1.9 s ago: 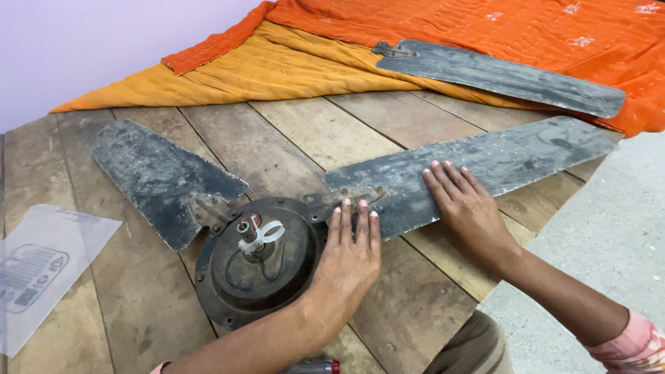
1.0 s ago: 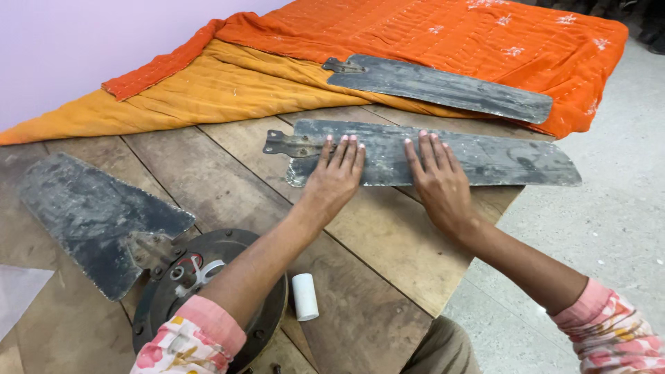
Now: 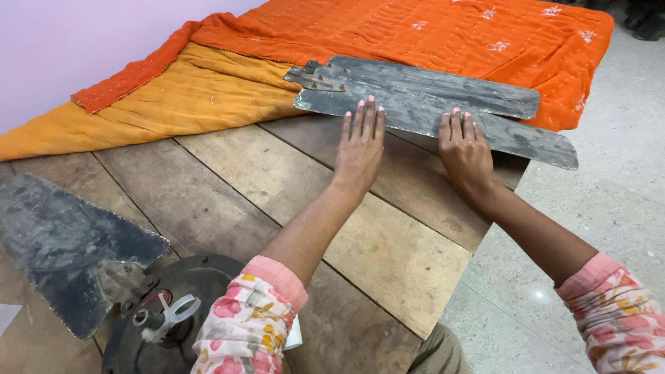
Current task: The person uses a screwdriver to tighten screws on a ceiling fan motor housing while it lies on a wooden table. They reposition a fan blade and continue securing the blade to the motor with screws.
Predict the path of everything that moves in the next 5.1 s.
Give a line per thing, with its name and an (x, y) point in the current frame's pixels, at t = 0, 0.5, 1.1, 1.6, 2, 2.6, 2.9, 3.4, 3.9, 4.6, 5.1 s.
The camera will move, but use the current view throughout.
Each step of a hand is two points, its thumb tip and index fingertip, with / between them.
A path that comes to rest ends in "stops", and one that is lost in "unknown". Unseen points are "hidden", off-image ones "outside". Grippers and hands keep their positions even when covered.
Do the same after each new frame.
loose grey fan blade: (431, 115) (436, 94) (439, 87) (440, 85) (435, 84) (355, 170) stops
round fan motor with attached blade: (179, 324) (179, 324) (179, 324) (179, 324) (179, 324) (179, 324) (179, 324) (211, 298) (204, 300) (200, 318) (200, 331)
left hand: (374, 146)/(377, 109) (390, 141)/(385, 98) (404, 135)/(403, 101) (412, 138)/(402, 101) (415, 139)/(401, 108) (356, 136)/(339, 96) (295, 172)/(270, 129) (246, 205)/(222, 172) (231, 204)/(216, 183) (216, 234)/(215, 214) (228, 249)/(222, 227)
right hand: (451, 135)/(448, 113) (442, 119)/(443, 96) (433, 108)/(438, 89) (435, 109)/(437, 89) (430, 122)/(435, 96) (349, 147)/(361, 113) (274, 206)/(270, 197) (227, 226)/(219, 215) (224, 228)/(213, 214) (225, 246)/(223, 241) (241, 257)/(238, 246)

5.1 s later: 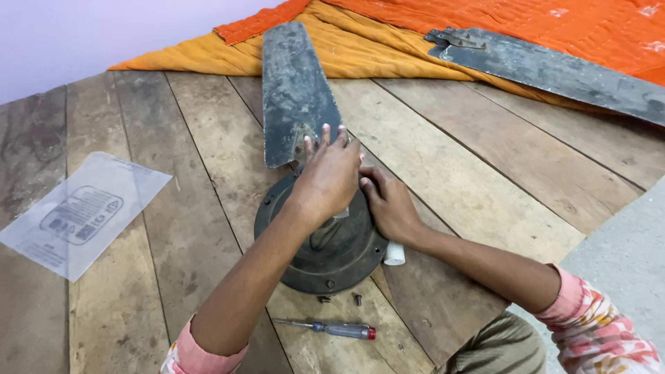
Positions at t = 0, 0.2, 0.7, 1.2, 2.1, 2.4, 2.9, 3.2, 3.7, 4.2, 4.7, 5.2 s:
round fan motor with attached blade: (322, 233) (322, 229) (328, 231) (331, 234) (333, 234) (335, 235) (328, 218) stops
clear screwdriver with red cap: (335, 328) (335, 328) (335, 328) (335, 328) (335, 328) (335, 328) (335, 328) (335, 328) (335, 328) (357, 240) (385, 136) (388, 140)
left hand: (360, 167)/(354, 149) (356, 154)/(353, 145) (342, 173)/(355, 150) (345, 174)/(369, 149) (333, 213)/(332, 191) (342, 208)/(341, 186) (329, 191)/(331, 164) (327, 189)/(331, 164) (332, 184)/(338, 169) (334, 136)/(343, 136) (383, 145)/(393, 138) (380, 156)/(385, 147)
right hand: (364, 180)/(359, 172) (370, 180)/(365, 173) (383, 198)/(387, 192) (377, 195)/(370, 207) (384, 202)/(382, 212) (387, 204)/(380, 212) (381, 212)/(382, 215) (381, 219)/(375, 212) (376, 338)/(378, 299) (381, 229)/(371, 212) (387, 117)/(394, 84) (381, 121)/(390, 89)

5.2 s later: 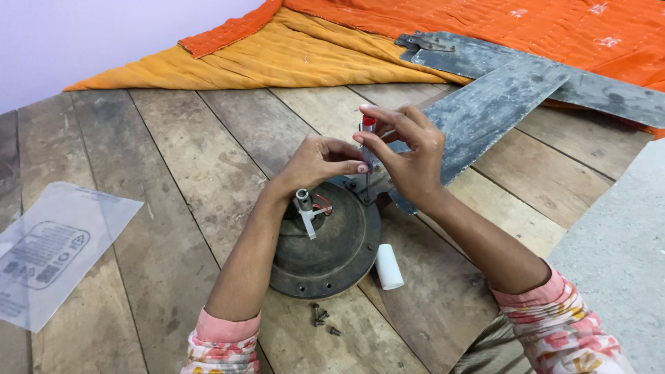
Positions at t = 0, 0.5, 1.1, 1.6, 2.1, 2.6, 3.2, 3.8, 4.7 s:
right hand: (359, 136)/(365, 105) (361, 134)/(365, 107) (357, 135)/(362, 109) (349, 141)/(361, 111) (349, 141)/(360, 111) (359, 128)/(363, 104) (365, 123)/(373, 109) (361, 128)/(364, 107) (359, 132)/(362, 112)

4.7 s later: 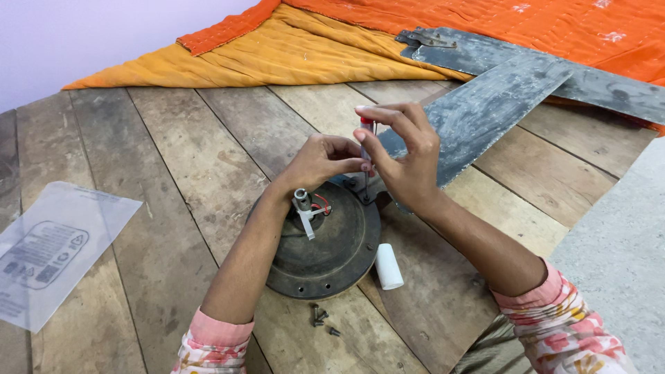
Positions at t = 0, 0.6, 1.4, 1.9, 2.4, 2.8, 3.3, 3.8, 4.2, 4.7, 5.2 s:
right hand: (360, 131)/(363, 111) (364, 127)/(364, 107) (369, 121)/(372, 107) (364, 125)/(371, 111) (359, 134)/(366, 110) (360, 129)/(363, 105) (364, 127)/(363, 104) (368, 120)/(365, 101) (358, 129)/(366, 107) (367, 122)/(363, 96) (366, 122)/(366, 99)

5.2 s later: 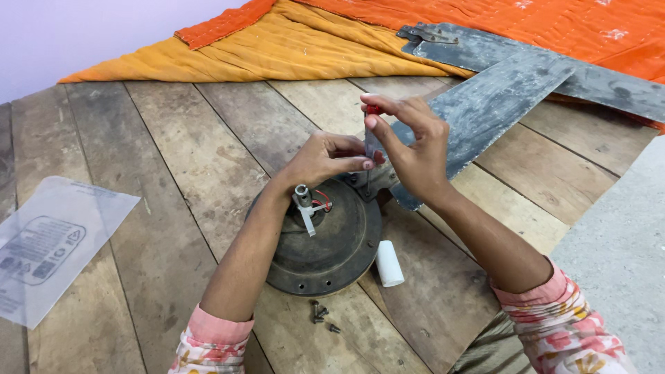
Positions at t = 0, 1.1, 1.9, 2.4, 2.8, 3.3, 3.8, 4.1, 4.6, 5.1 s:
right hand: (368, 120)/(368, 97) (360, 134)/(365, 108) (365, 127)/(366, 106) (362, 131)/(364, 107) (370, 124)/(363, 103) (369, 124)/(368, 96) (367, 127)/(364, 99) (372, 125)/(365, 108) (373, 120)/(369, 106) (368, 124)/(367, 101)

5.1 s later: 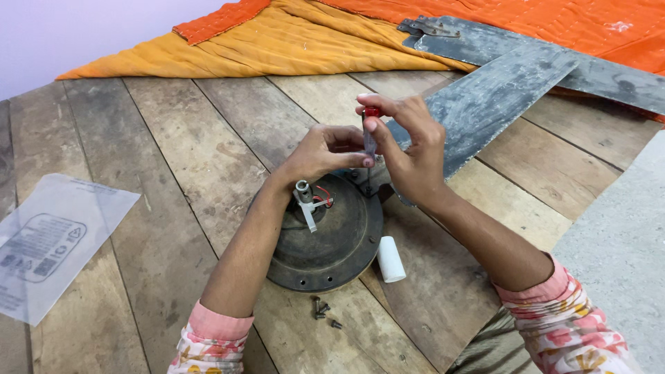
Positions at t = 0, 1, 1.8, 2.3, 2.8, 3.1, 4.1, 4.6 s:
left hand: (367, 160)/(371, 151) (367, 159)/(379, 150) (370, 144)/(368, 129) (373, 144)/(374, 130) (376, 147)/(368, 130) (380, 150)/(372, 126) (376, 148)/(369, 141) (378, 152)/(374, 140)
right hand: (366, 120)/(365, 97) (372, 117)/(371, 87) (371, 121)/(368, 106) (375, 121)/(371, 99) (373, 123)/(368, 104) (373, 121)/(377, 104) (380, 117)/(372, 103) (381, 118)/(378, 99)

